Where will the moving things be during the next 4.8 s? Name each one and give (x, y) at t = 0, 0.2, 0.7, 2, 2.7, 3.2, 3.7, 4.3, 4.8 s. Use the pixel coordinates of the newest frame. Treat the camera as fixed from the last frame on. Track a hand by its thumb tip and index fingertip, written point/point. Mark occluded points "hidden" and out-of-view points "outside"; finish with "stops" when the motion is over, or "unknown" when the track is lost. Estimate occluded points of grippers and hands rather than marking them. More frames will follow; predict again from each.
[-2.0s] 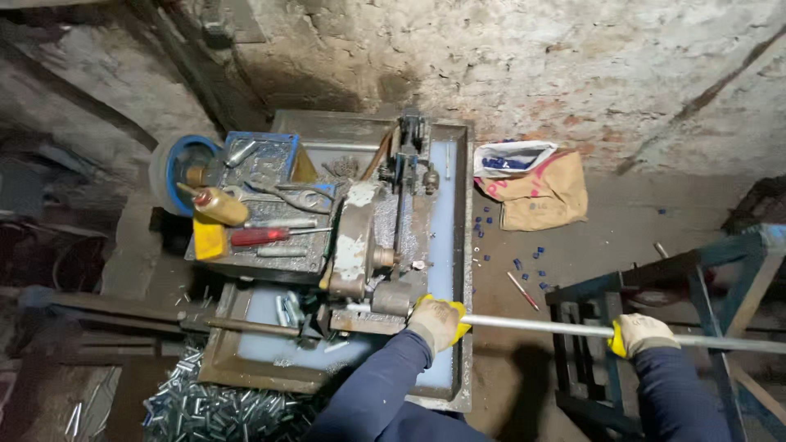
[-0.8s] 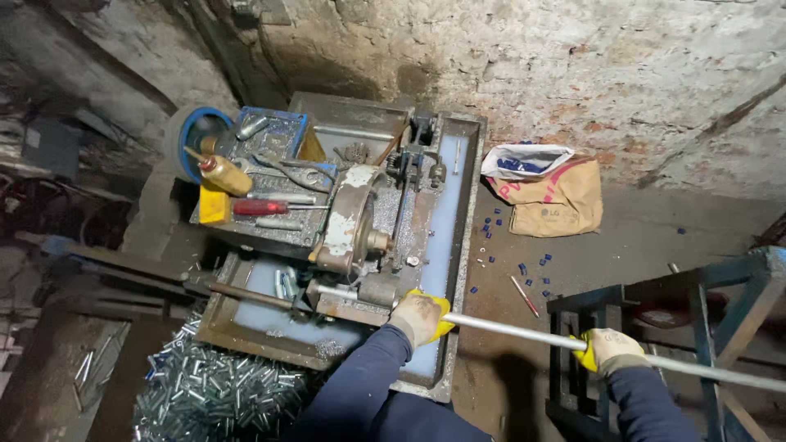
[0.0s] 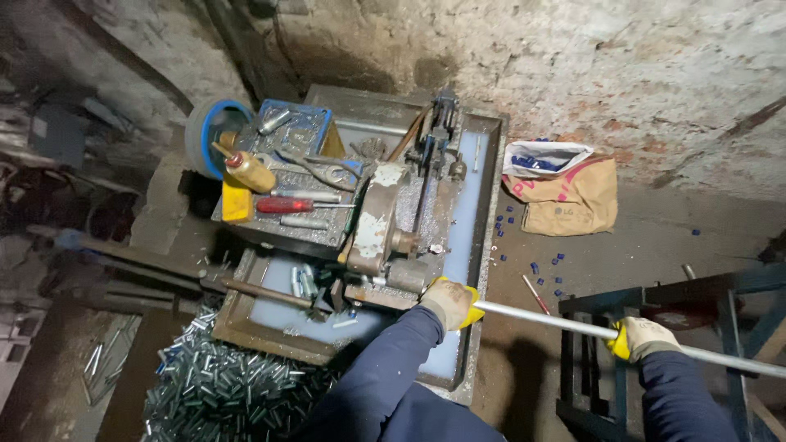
long silver metal rod: (577, 327) (578, 322) (580, 341) (590, 331) (586, 346) (582, 331) (582, 322) (586, 339) (579, 333)
left hand: (484, 311)/(469, 307) (479, 304)/(467, 303) (478, 324)/(466, 317) (479, 314)/(465, 307) (479, 328)/(465, 320) (481, 315)/(467, 309) (481, 305)/(465, 302) (482, 320)/(468, 314) (478, 318)/(465, 312)
right hand: (606, 341)/(622, 336) (606, 334)/(613, 331) (648, 361)/(648, 353) (628, 343)/(634, 337) (605, 355)/(621, 355) (612, 347)/(628, 340) (613, 335)/(622, 328) (624, 354)/(636, 352) (624, 350)/(631, 346)

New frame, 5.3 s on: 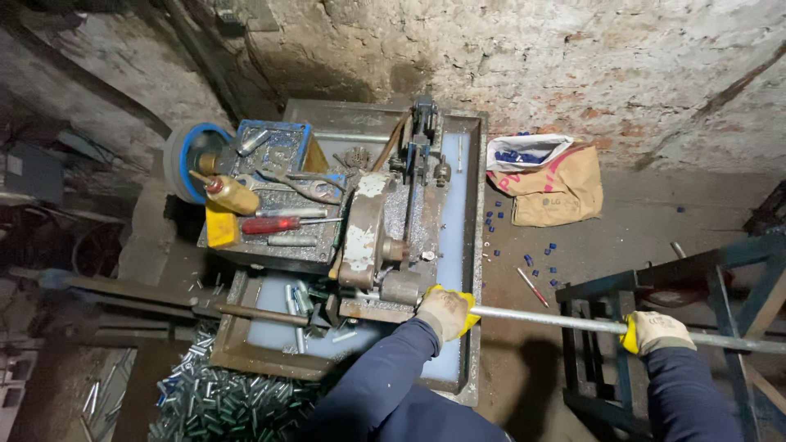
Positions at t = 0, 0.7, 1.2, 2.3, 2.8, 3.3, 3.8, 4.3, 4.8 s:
long silver metal rod: (577, 323) (590, 336) (586, 324) (584, 332) (586, 331) (585, 330) (592, 328) (585, 325) (588, 318)
right hand: (625, 336)/(630, 330) (602, 331)/(622, 343) (610, 335)/(624, 327) (650, 347)/(649, 335) (637, 334)/(646, 338) (616, 341)/(632, 335) (618, 336)/(631, 330) (625, 334)/(631, 331) (604, 328)/(617, 310)

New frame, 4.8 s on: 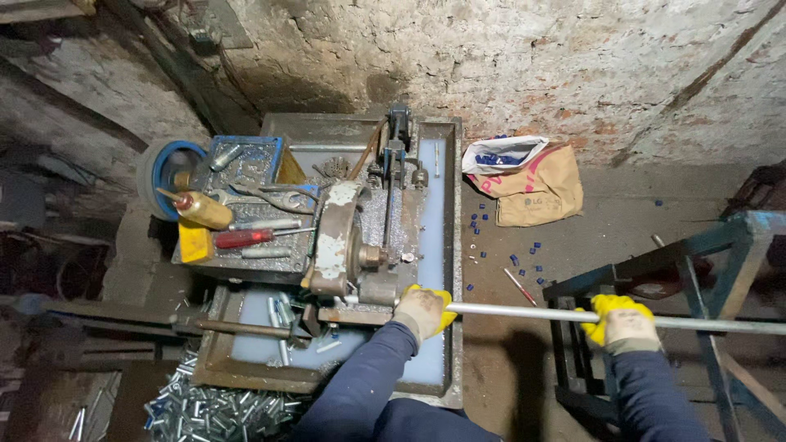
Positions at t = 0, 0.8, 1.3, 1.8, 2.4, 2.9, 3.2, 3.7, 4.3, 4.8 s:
right hand: (583, 325)/(594, 306) (585, 332)/(588, 321) (587, 323)/(593, 310) (632, 342)/(636, 332) (607, 331)/(614, 327) (607, 334)/(609, 326) (608, 322)/(610, 321) (581, 326)/(601, 334) (592, 333)/(608, 324) (591, 324)/(606, 314)

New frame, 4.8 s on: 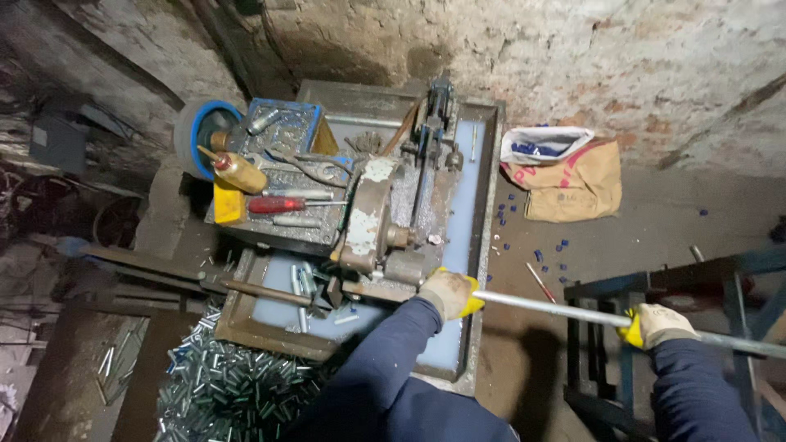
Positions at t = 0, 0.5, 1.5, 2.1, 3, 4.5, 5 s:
long silver metal rod: (580, 314) (588, 334) (578, 324) (582, 317) (581, 321) (584, 327) (592, 326)
right hand: (618, 331)/(635, 323) (648, 351)/(653, 340) (626, 334)/(634, 332) (606, 323)/(627, 323) (612, 334)/(628, 328) (631, 344)/(635, 333) (626, 337)/(635, 336)

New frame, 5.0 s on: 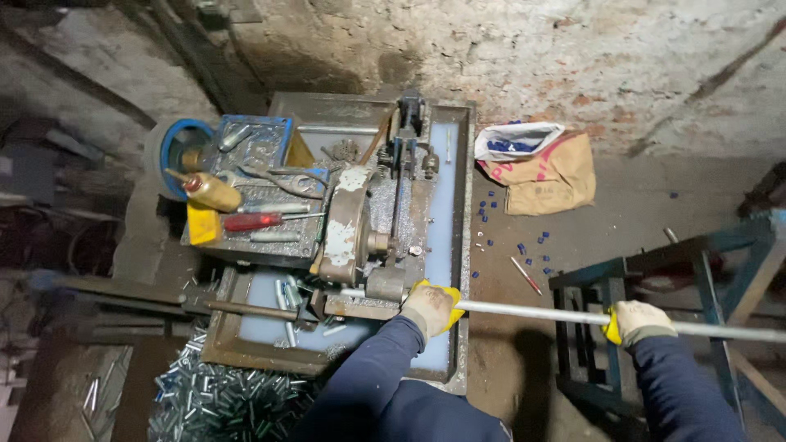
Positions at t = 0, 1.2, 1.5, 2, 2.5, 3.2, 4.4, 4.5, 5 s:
right hand: (607, 324)/(615, 322) (583, 316)/(598, 322) (590, 332)/(601, 325) (592, 319)/(606, 311) (644, 328)/(644, 314) (631, 334)/(634, 324) (615, 327)/(621, 318) (615, 325)/(620, 315) (594, 312)/(610, 299)

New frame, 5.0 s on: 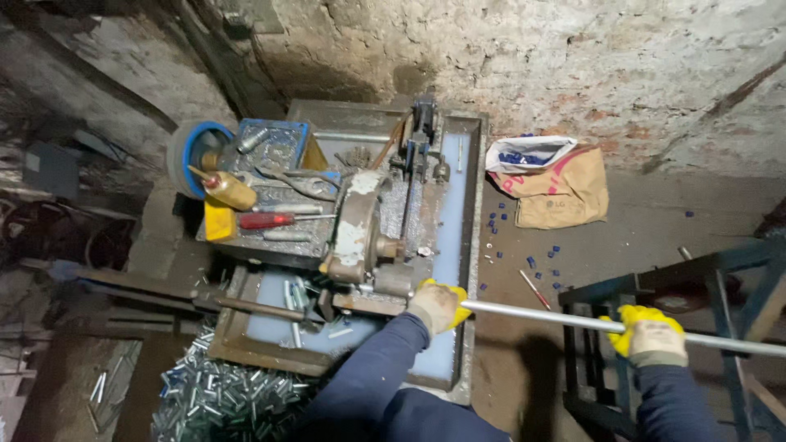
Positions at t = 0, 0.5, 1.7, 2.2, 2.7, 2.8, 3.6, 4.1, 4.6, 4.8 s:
long silver metal rod: (575, 320) (578, 337) (575, 334) (575, 328) (578, 328) (574, 324) (578, 320) (579, 332) (575, 322) (571, 318)
left hand: (472, 311)/(457, 306) (469, 324)/(457, 323) (469, 321)/(461, 319) (464, 320)/(454, 312) (470, 318)/(458, 314) (471, 316)/(457, 314) (472, 311)/(459, 306) (469, 324)/(456, 316) (472, 315)/(458, 310) (472, 312)/(460, 305)
right hand: (605, 328)/(623, 316) (602, 351)/(618, 343) (661, 355)/(660, 342) (638, 340)/(641, 336) (624, 342)/(635, 338) (624, 340)/(634, 333) (628, 336)/(629, 318) (595, 332)/(606, 335) (603, 336)/(612, 327) (603, 336)/(620, 324)

